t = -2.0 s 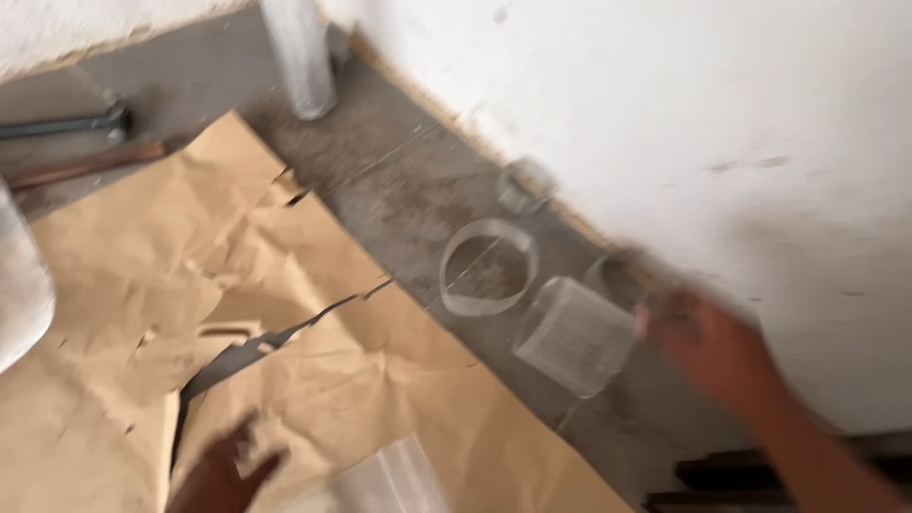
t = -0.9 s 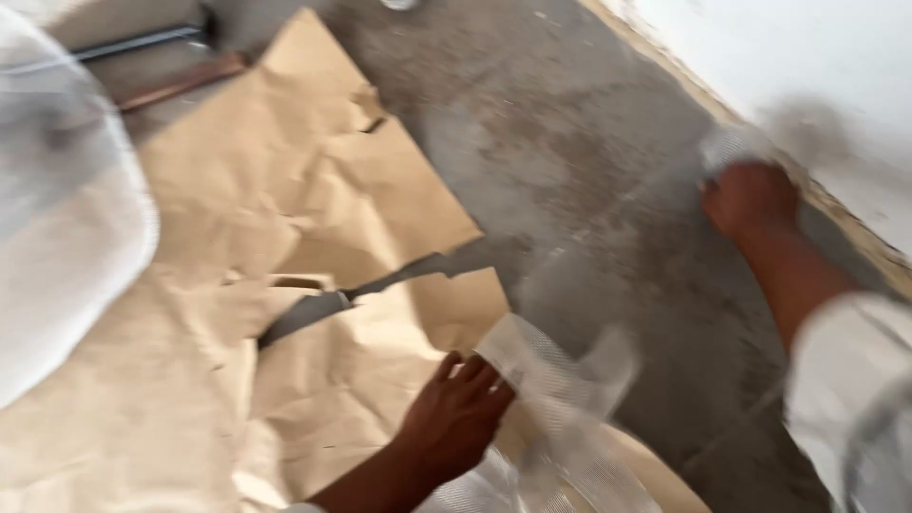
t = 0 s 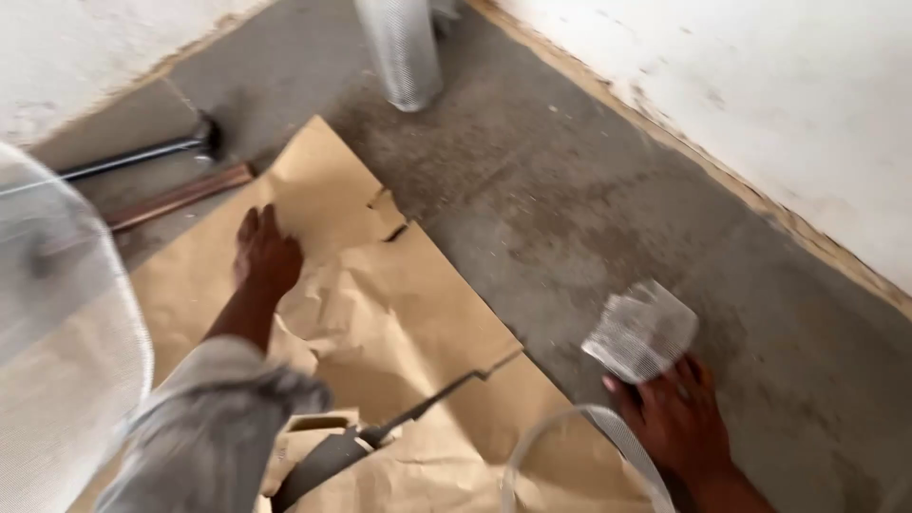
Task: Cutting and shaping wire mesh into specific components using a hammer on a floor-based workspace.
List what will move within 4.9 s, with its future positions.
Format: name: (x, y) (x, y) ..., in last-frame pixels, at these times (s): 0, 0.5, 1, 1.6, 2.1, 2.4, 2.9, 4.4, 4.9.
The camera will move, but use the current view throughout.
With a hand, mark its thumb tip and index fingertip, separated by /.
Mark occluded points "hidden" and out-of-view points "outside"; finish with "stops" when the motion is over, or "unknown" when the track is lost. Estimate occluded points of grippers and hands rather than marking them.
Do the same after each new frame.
wooden-handled hammer: (142, 214) (173, 208) (104, 256) outside outside outside outside stops
medium-width wire mesh coil: (641, 331) (636, 324) (645, 335) outside outside stops
left hand: (314, 238)/(289, 204) (266, 182)/(243, 186) (206, 252)/(195, 216) outside outside outside outside outside unknown
right hand: (613, 385)/(633, 367) (604, 385)/(615, 367) (606, 379)/(622, 363) outside/(836, 495) outside outside outside outside unknown

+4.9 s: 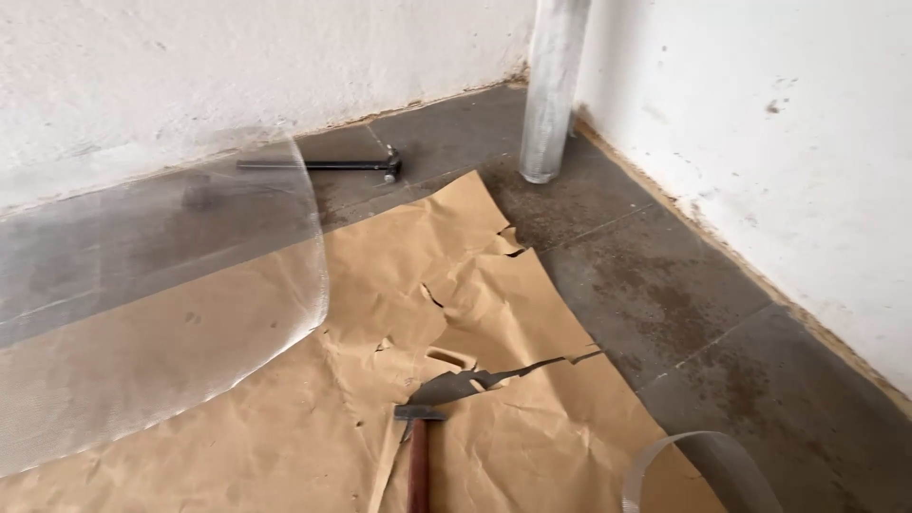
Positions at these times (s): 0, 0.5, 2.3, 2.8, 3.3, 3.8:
wooden-handled hammer: (418, 463) (418, 463) hidden hidden hidden outside
small folded wire mesh piece: outside outside (461, 509) (463, 510) outside outside

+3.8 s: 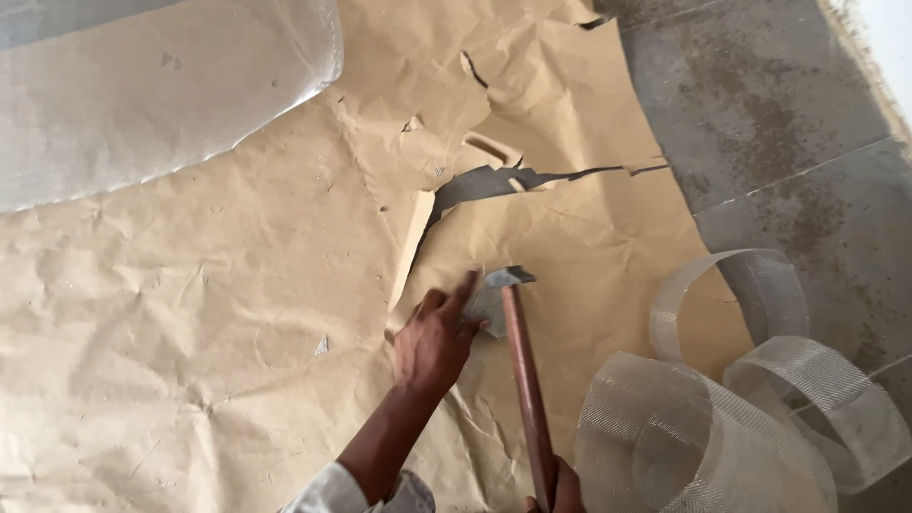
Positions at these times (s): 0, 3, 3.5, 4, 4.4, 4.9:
wooden-handled hammer: (526, 382) (540, 394) stops
wide wire mesh piece: (695, 442) (695, 442) (754, 493) (554, 426) (428, 384) (417, 373)
small folded wire mesh piece: (484, 309) hidden hidden (369, 337) (332, 343) (319, 337)
left hand: (485, 325)/(463, 283) (719, 408)/(717, 360) (647, 366)/(672, 357) (363, 310)/(382, 301) (325, 317)/(350, 323) (314, 277)/(325, 310)

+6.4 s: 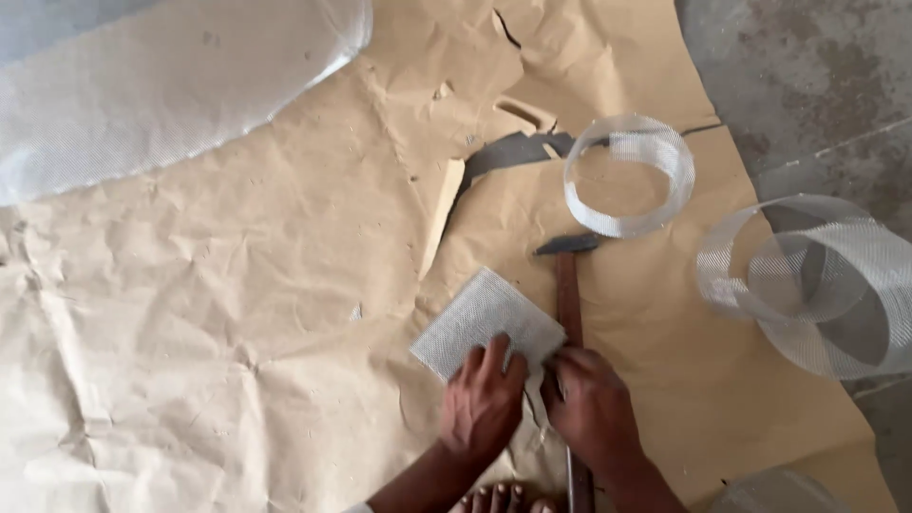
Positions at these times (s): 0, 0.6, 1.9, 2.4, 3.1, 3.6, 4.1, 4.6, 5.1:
wooden-handled hammer: (570, 328) (570, 328) (495, 321) (488, 351) (631, 335) (665, 395) (665, 395) (663, 374) (608, 364)
wide wire mesh piece: (484, 328) (467, 322) (441, 316) (446, 311) (479, 331) (501, 330) (506, 330) (508, 332) (499, 329)
left hand: (498, 378)/(511, 360) (504, 382)/(497, 359) (483, 378)/(480, 345) (480, 373)/(479, 336) (460, 341)/(422, 280) (479, 300)/(475, 289) (510, 364)/(524, 355) (517, 380)/(524, 347) (514, 380)/(518, 334)
right hand: (547, 379)/(547, 361) (534, 356)/(523, 339) (523, 361)/(511, 299) (507, 365)/(469, 310) (629, 371)/(636, 324) (527, 399)/(510, 357) (532, 401)/(527, 367) (662, 407)/(683, 373) (621, 400)/(620, 342)

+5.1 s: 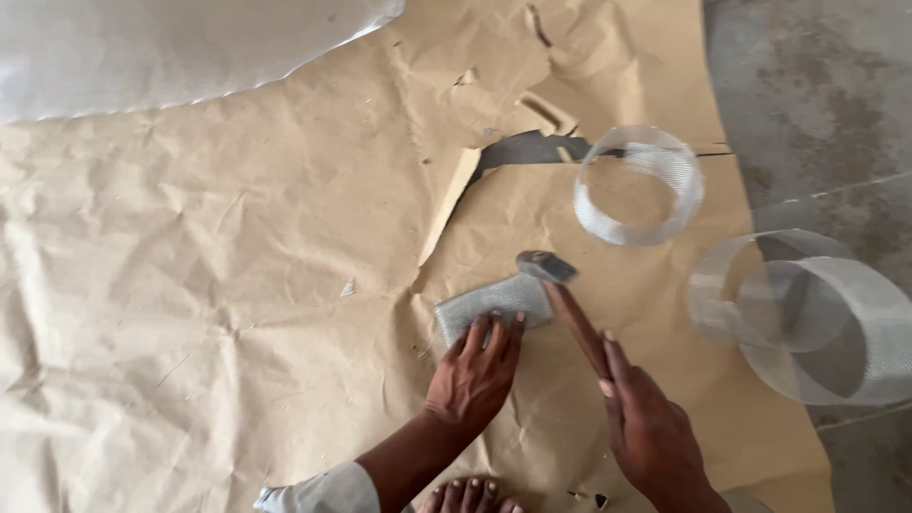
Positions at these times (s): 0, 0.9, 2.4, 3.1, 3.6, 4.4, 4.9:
wooden-handled hammer: (596, 353) (553, 341) (671, 386) (641, 367) (653, 366) hidden hidden
wide wire mesh piece: (493, 308) (487, 298) (522, 313) (529, 326) (525, 319) (654, 64) outside
left hand: (500, 360)/(511, 315) (500, 377)/(503, 328) (520, 328)/(497, 338) (511, 336)/(496, 335) (508, 329)/(494, 328) (542, 226)/(523, 198) outside
right hand: (603, 389)/(609, 333) (566, 375)/(554, 318) (535, 361)/(533, 304) (645, 398)/(664, 370) (632, 410)/(644, 370) unknown

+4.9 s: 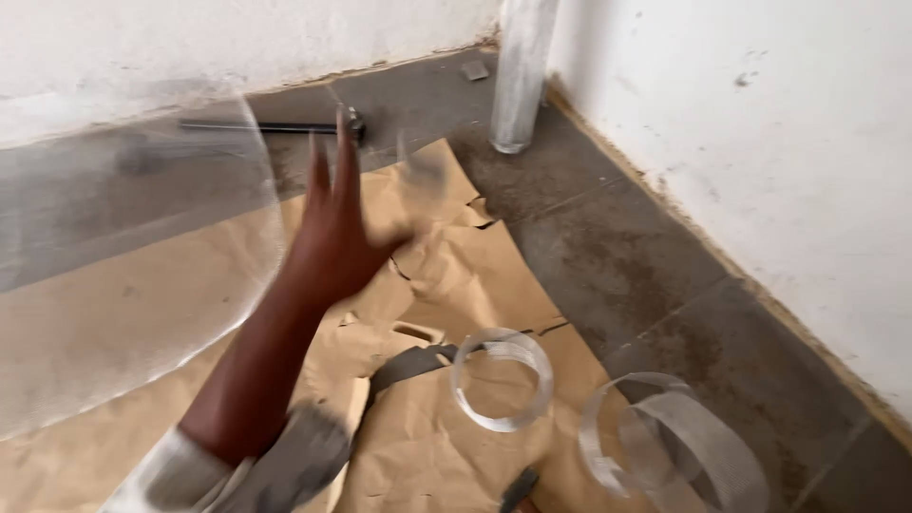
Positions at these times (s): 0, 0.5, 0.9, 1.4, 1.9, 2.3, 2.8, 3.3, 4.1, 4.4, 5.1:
long curled wire mesh strip: (502, 379) (514, 403) (502, 456) (527, 490) outside outside outside outside outside outside outside
left hand: (415, 254)/(345, 161) (497, 381)/(474, 338) (450, 446)/(416, 400) (437, 410)/(447, 391) (421, 416)/(421, 412) (468, 458)/(499, 446) (409, 435)/(461, 413) (366, 398)/(360, 378) outside outside (422, 466)/(432, 433)

